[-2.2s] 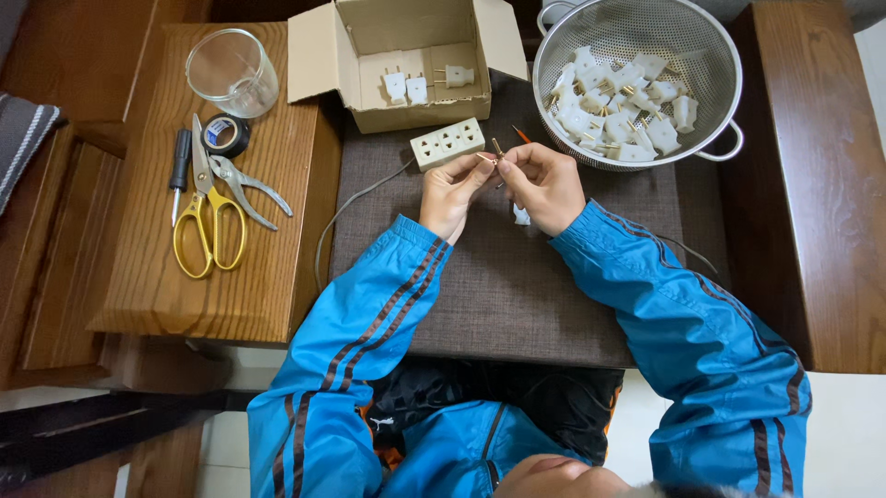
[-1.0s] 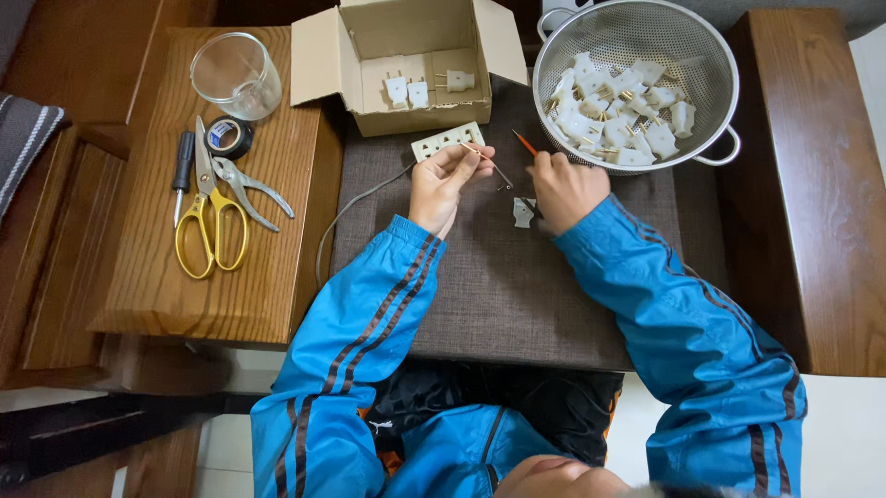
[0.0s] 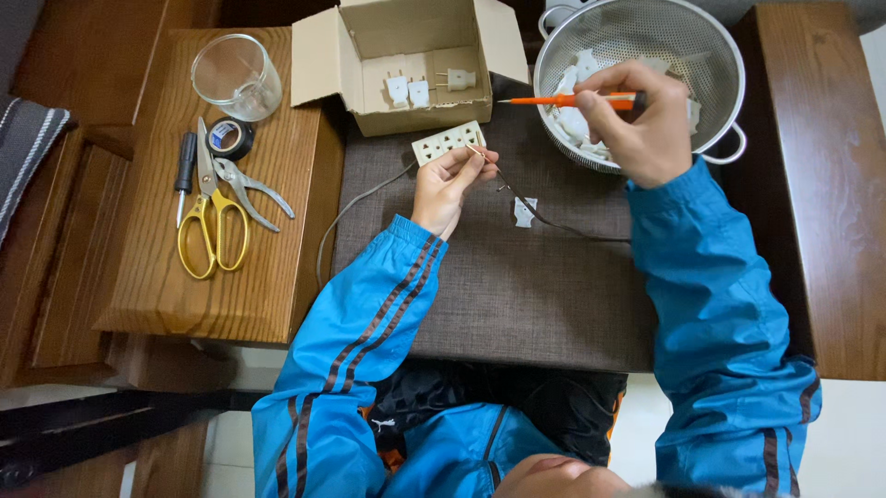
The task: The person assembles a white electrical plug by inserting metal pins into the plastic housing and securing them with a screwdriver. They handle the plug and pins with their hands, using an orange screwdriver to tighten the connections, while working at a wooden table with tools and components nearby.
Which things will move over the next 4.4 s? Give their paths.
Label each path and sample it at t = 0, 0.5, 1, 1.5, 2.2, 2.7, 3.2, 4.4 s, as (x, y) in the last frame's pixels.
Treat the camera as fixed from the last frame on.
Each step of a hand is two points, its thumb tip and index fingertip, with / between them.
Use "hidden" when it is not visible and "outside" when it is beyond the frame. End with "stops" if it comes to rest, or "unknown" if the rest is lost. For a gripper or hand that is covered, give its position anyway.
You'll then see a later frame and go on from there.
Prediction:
orange screwdriver: (570, 100) (555, 138) (555, 135) (550, 142) (546, 146) (543, 140) stops
right hand: (577, 90)/(580, 90) (553, 131)/(555, 130) (560, 122)/(568, 122) (553, 133)/(561, 131) (549, 137)/(556, 135) (549, 134)/(553, 118) (546, 133)/(563, 126) (539, 147)/(553, 126)

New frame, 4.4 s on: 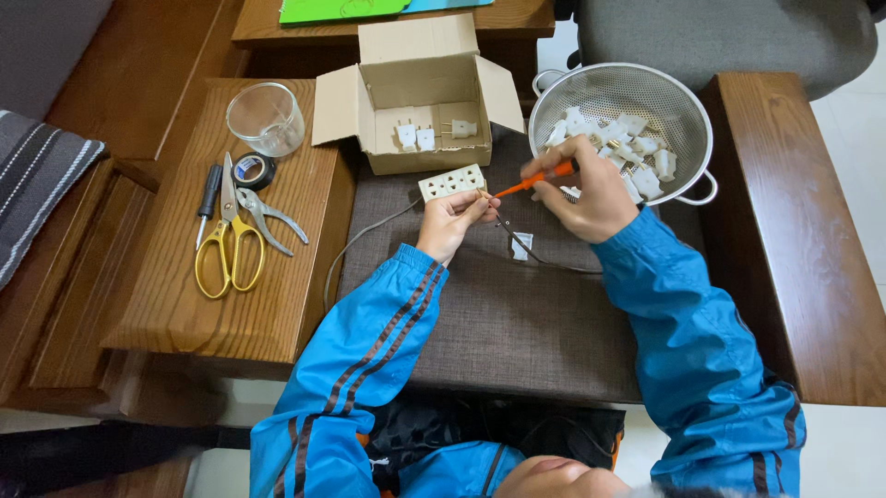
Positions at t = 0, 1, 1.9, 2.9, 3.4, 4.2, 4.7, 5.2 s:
orange screwdriver: (537, 177) (535, 175) (514, 178) (508, 170) stops
grey cord with brass pins: (504, 224) (503, 221) (498, 206) (489, 205) (491, 202) (490, 198) (537, 160) (536, 160)
white plug housing half: hidden hidden hidden (461, 221) hidden hidden (464, 217) (482, 215)
left hand: (487, 197)/(491, 193) (486, 195)/(491, 191) (470, 182)/(475, 176) (481, 187)/(474, 180) (483, 188)/(480, 182) (497, 198)/(493, 185) (458, 212)/(470, 209) (481, 215)/(486, 203)
right hand: (535, 184)/(547, 166) (534, 172)/(552, 165) (524, 219)/(530, 206) (497, 217)/(491, 218) (499, 209)/(496, 211) (495, 207)/(496, 210) (539, 169)/(537, 166) (540, 167)/(541, 162)

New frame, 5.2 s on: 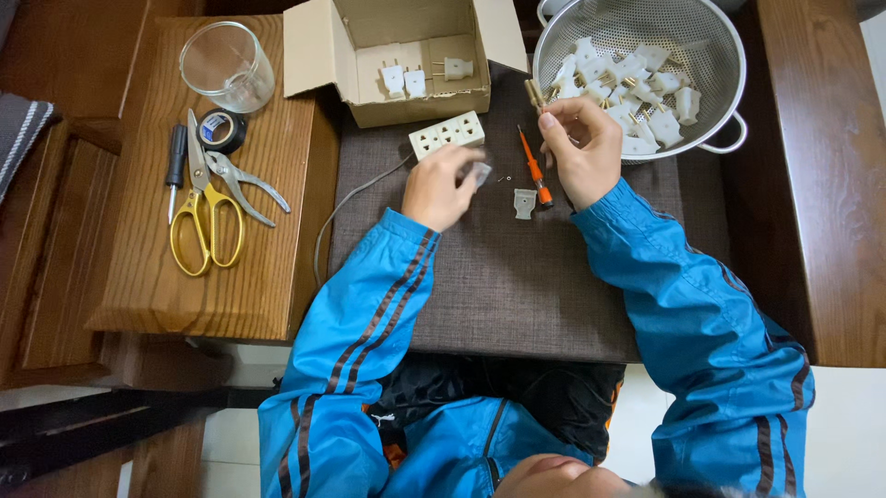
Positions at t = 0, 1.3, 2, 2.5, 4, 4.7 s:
grey cord with brass pins: (540, 108) (493, 151) (490, 151) (490, 150) (495, 159) (500, 149)
white plug housing half: (525, 203) (486, 143) (479, 144) (477, 143) (487, 159) (500, 165)
left hand: (478, 172)/(484, 159) (492, 150)/(493, 128) (475, 135)/(471, 115) (458, 130)/(470, 122) (489, 151)/(490, 141) (493, 154)/(490, 146)
right hand: (544, 116)/(545, 109) (499, 157)/(496, 146) (502, 158)/(500, 151) (502, 156)/(497, 148) (494, 168)/(496, 162) (505, 150)/(507, 148)

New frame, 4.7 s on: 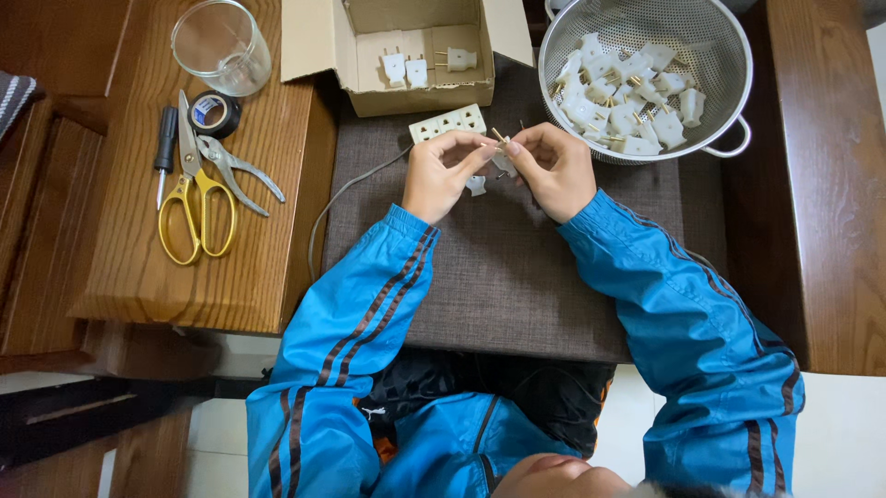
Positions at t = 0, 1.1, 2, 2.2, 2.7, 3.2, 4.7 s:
left hand: (497, 148)/(494, 141) (489, 144)/(486, 123) (489, 142)/(486, 127) (489, 143)/(484, 125) (494, 145)/(490, 135) (496, 147)/(494, 138) (492, 150)/(472, 131)

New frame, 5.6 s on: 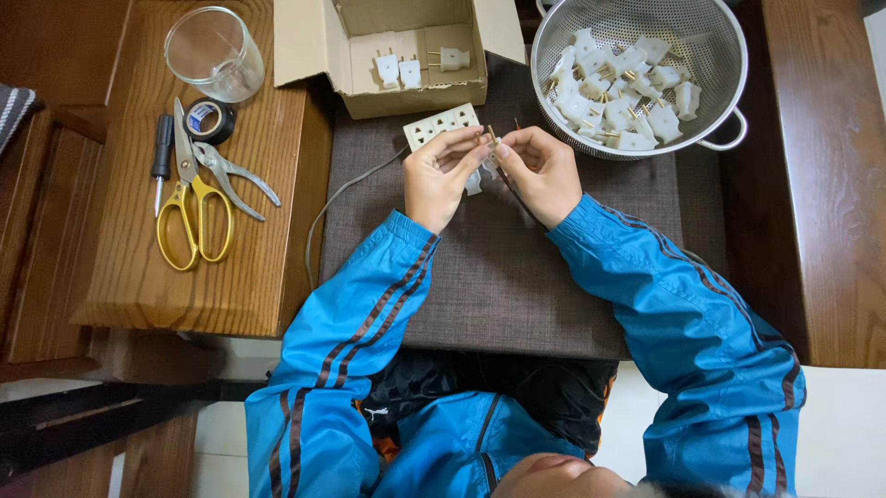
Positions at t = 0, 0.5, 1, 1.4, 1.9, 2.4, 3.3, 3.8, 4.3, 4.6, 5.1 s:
grey cord with brass pins: (505, 180) (505, 187) (508, 194) (508, 193) (505, 192) (505, 192) (506, 191) (507, 197) (510, 199) (507, 198) (500, 192)
white plug housing half: (489, 162) (485, 170) (488, 175) (491, 172) (487, 172) (487, 174) (490, 177) (491, 178) (493, 179) (490, 181) (486, 172)
left hand: (490, 147)/(482, 127) (491, 146)/(481, 129) (490, 150)/(488, 134) (491, 150)/(489, 137) (489, 147)/(477, 126) (491, 146)/(478, 123) (490, 151)/(480, 135) (490, 151)/(483, 148) (491, 152)/(480, 157) (491, 151)/(479, 161) (489, 152)/(489, 157)
right hand: (499, 146)/(499, 144) (493, 154)/(495, 145) (492, 156)/(488, 146) (500, 151)/(499, 144) (496, 155)/(494, 148) (497, 154)/(495, 147) (498, 158)/(494, 150) (494, 159)/(492, 137) (497, 161)/(501, 139) (494, 162)/(500, 143) (490, 164)/(499, 148)

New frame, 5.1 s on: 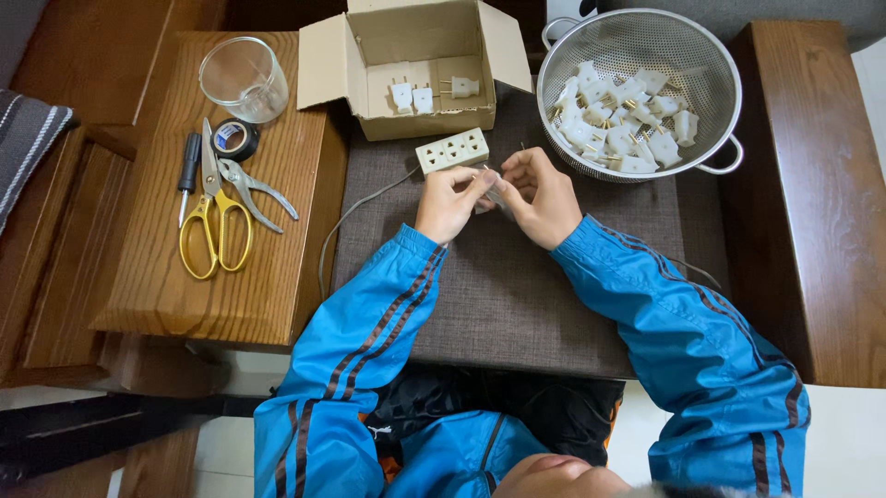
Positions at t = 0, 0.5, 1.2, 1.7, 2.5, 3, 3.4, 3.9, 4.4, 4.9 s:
grey cord with brass pins: (507, 210) (503, 192) (504, 192) (505, 191) (504, 192) (500, 180) (500, 177) (496, 176) (498, 181) (506, 191)
white plug housing half: (494, 191) (490, 178) (493, 180) (496, 182) (494, 180) (488, 173) (487, 171) (481, 169) (472, 165) (477, 172)
white plug housing half: (479, 203) (479, 203) (479, 203) (479, 203) (479, 203) (479, 203) (479, 203) (479, 203) (479, 203) (470, 220)
left hand: (497, 173)/(497, 177) (485, 160)/(484, 162) (489, 163)/(492, 169) (496, 167)/(497, 167) (495, 165)/(496, 169) (482, 156)/(489, 163) (480, 152)/(486, 157) (475, 148)/(480, 153) (465, 146)/(469, 152) (473, 155)/(473, 160)
right hand: (498, 184)/(506, 169) (499, 182)/(499, 180) (501, 182)/(495, 186) (505, 179)/(502, 183) (502, 183)/(502, 175) (504, 174)/(499, 173) (504, 174)/(495, 174) (500, 177)/(493, 177) (516, 168)/(514, 163) (473, 238)/(479, 232)

